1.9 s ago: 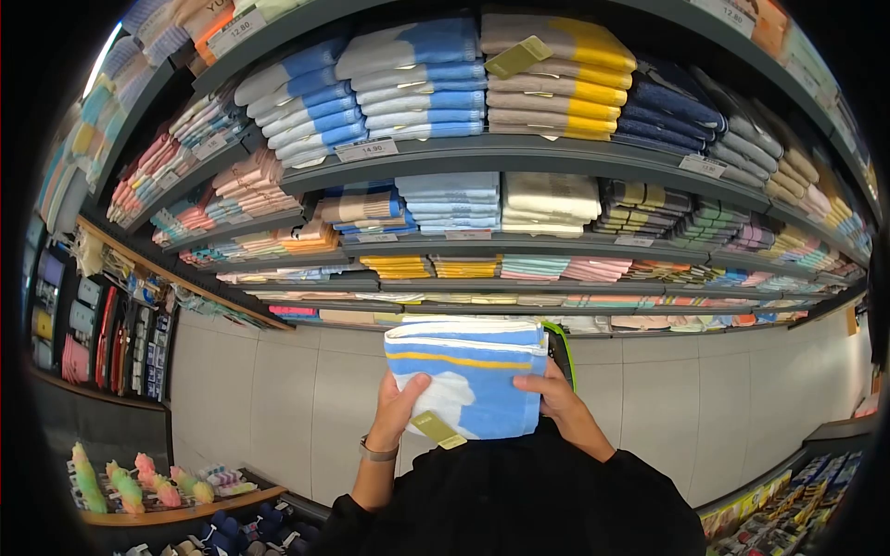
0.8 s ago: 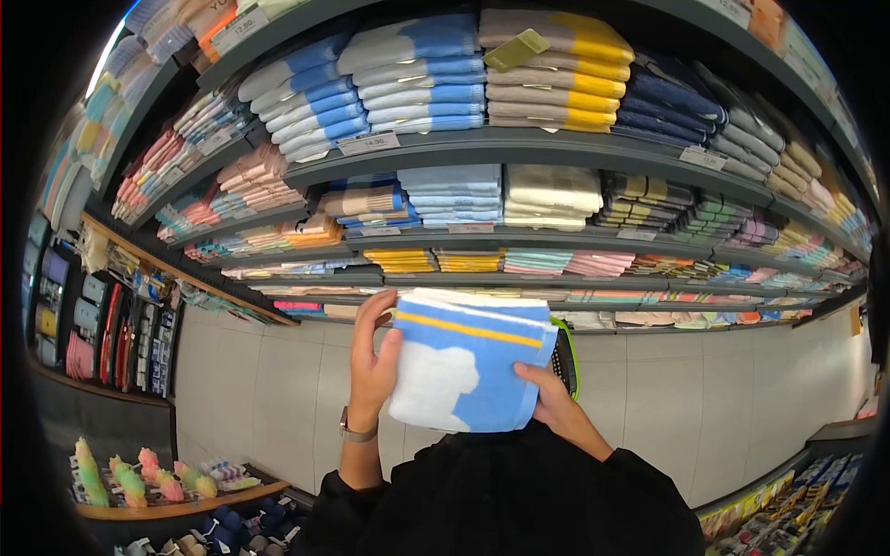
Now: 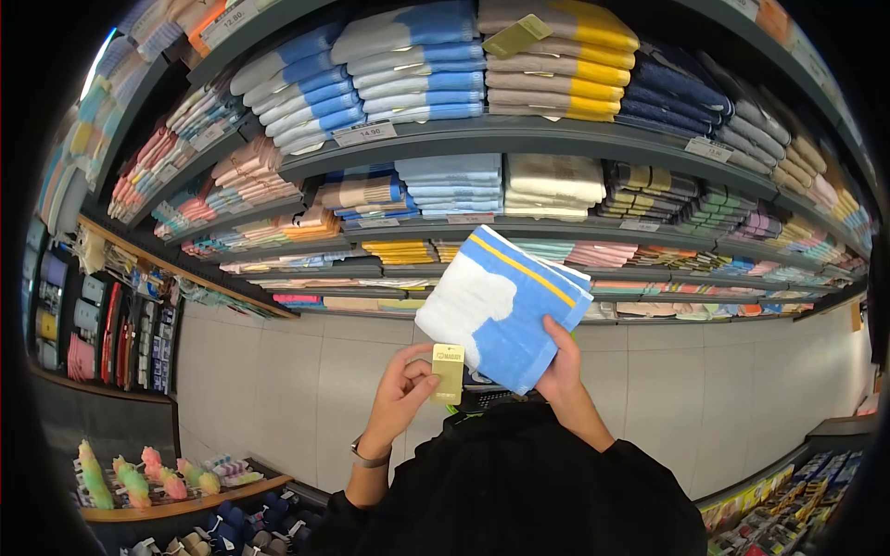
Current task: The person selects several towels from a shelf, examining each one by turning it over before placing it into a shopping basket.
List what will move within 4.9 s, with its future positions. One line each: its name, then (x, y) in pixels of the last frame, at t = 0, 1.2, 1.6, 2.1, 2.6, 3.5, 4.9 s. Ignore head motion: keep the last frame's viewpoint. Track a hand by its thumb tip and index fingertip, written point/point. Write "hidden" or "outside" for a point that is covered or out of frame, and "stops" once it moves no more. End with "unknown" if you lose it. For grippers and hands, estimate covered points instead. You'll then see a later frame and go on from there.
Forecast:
folded blue and white towel with yellow stripe: (503, 309) (461, 367) (461, 386) (456, 388) (456, 386) (487, 351) (471, 340)
left hand: (439, 383)/(440, 356) (418, 331)/(421, 308) (452, 329)/(458, 320) (442, 320)/(438, 319) (479, 348)/(479, 324) (405, 334)/(413, 307) (438, 364)/(428, 348)
right hand: (548, 318)/(530, 301) (506, 363)/(484, 349) (502, 386)/(480, 369) (498, 388)/(477, 372) (495, 386)/(475, 368) (538, 336)/(509, 327) (499, 343)/(499, 327)

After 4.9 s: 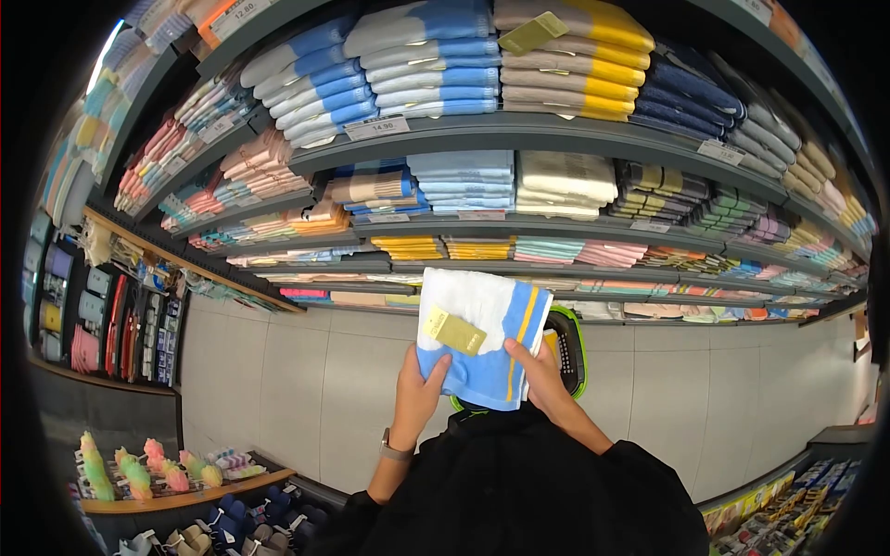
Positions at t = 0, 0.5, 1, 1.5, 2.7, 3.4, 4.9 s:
folded blue and white towel with yellow stripe: (481, 338) (485, 353) (472, 387) (476, 334) (467, 383) (458, 395) (482, 364)
left hand: (448, 361)/(438, 345) (430, 378)/(422, 337) (444, 365)/(456, 345) (429, 332)/(435, 310) (443, 397)/(427, 381) (442, 419)/(435, 398) (469, 377)/(466, 364)
right hand: (510, 341)/(509, 326) (522, 343)/(512, 330) (502, 372)/(489, 352) (566, 322)/(517, 321) (506, 386)/(501, 360) (483, 400)/(487, 379) (558, 408)/(557, 405)

